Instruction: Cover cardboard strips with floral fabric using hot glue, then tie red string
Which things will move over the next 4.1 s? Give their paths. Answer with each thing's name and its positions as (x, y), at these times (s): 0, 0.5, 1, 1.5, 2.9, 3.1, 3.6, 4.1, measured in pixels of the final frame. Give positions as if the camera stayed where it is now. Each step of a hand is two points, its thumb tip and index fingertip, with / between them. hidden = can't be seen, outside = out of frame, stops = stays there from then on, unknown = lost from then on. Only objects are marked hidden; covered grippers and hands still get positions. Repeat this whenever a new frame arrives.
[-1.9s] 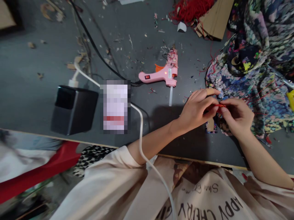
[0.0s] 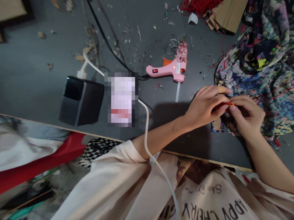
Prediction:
red string bundle with small gold ring: (230, 105) (229, 105) (228, 102) (226, 100) (226, 97) (224, 96) (230, 100) (234, 96)
left hand: (229, 104)/(227, 103) (231, 104)/(226, 106) (229, 93)/(222, 98) (227, 90)/(221, 97) (227, 93)/(224, 95) (224, 92)/(222, 92) (231, 103)/(220, 105) (224, 96)/(213, 102)
right hand: (228, 106)/(225, 107) (230, 106)/(228, 107) (236, 108)/(237, 99) (239, 102)/(237, 94) (224, 101)/(227, 91) (225, 98)/(226, 97) (238, 96)/(234, 98) (256, 88)/(251, 90)

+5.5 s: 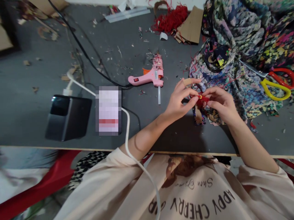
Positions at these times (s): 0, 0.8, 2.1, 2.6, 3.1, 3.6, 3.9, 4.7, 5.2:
left hand: (199, 98)/(198, 99) (199, 101)/(198, 99) (195, 92)/(193, 94) (199, 96)/(197, 98) (199, 98)/(201, 93) (198, 95)/(197, 97) (185, 84)/(186, 85) (181, 91)/(172, 67) (205, 107)/(205, 100)
right hand: (204, 101)/(203, 98) (201, 100)/(199, 100) (204, 100)/(202, 101) (202, 101)/(200, 101) (201, 101)/(199, 101) (202, 99)/(200, 101) (209, 95)/(208, 100) (216, 94)/(212, 98) (204, 101)/(204, 109)

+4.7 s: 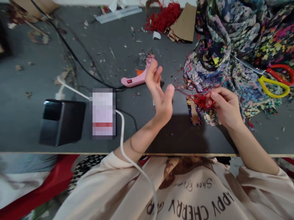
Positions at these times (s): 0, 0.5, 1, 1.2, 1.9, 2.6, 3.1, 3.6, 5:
red string bundle with small gold ring: (202, 100) (201, 100) (199, 103) (199, 102) (201, 102) (201, 99) (202, 95) (211, 97) (218, 102)
left hand: (174, 92)/(163, 67) (200, 107)/(201, 100) (194, 101)/(194, 102) (192, 101)/(192, 101) (193, 102)/(194, 100) (175, 85)/(181, 84) (102, 69)/(107, 67) (137, 80)/(146, 87) (196, 105)/(197, 103)
right hand: (211, 94)/(207, 98) (198, 102)/(199, 110) (198, 104)/(200, 110) (201, 103)/(200, 108) (196, 106)/(194, 97) (210, 96)/(209, 101) (281, 88)/(287, 101) (283, 80)/(293, 69) (232, 109)/(230, 92)

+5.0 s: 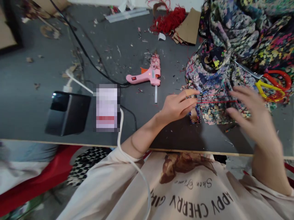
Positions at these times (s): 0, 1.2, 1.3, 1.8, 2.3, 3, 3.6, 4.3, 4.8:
red string bundle with small gold ring: (216, 102) (221, 101) (224, 103) (199, 101) (206, 99) (211, 90) (205, 104) (207, 103) (213, 97)
left hand: (195, 103)/(196, 102) (184, 99)/(188, 96) (190, 101)/(192, 99) (194, 101)/(195, 101) (189, 96)/(189, 99) (180, 88)/(181, 92) (200, 110)/(200, 103) (200, 105)/(198, 104) (192, 98)/(189, 99)

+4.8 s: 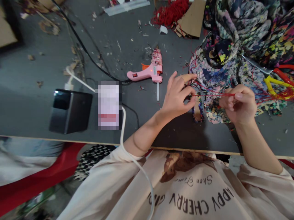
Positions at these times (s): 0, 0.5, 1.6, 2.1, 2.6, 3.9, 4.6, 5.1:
red string bundle with small gold ring: (218, 95) (224, 88) (214, 104) (211, 97) (213, 95) (215, 103) (204, 99) (206, 98)
left hand: (195, 96)/(193, 96) (183, 87)/(180, 90) (197, 99)/(193, 103) (199, 106)/(198, 107) (200, 107)/(200, 110) (198, 98)/(196, 101) (199, 97)/(197, 101) (198, 95)/(195, 99)
right hand: (234, 93)/(231, 102) (260, 85)/(253, 102) (221, 105)/(219, 111) (219, 97)/(212, 91) (221, 76)/(219, 78) (234, 99)/(232, 88) (203, 102)/(201, 102) (209, 100)/(210, 103)

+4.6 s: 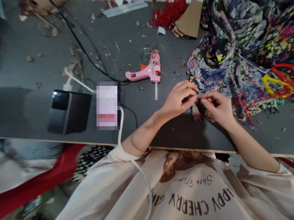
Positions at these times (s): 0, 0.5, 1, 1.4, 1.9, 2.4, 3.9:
red string bundle with small gold ring: (202, 98) (203, 97) (204, 103) (201, 102) (202, 101) (205, 99) (218, 96)
left hand: (196, 96)/(195, 100) (195, 94)/(193, 98) (197, 97)/(195, 100) (199, 103)/(199, 103) (198, 98)/(196, 103) (197, 96)/(196, 102) (193, 97)/(191, 100)
right hand: (201, 101)/(199, 101) (207, 99)/(208, 102) (203, 103)/(200, 90) (197, 104)/(198, 106) (202, 101)/(204, 105) (208, 97)/(211, 101) (228, 91)/(228, 95)

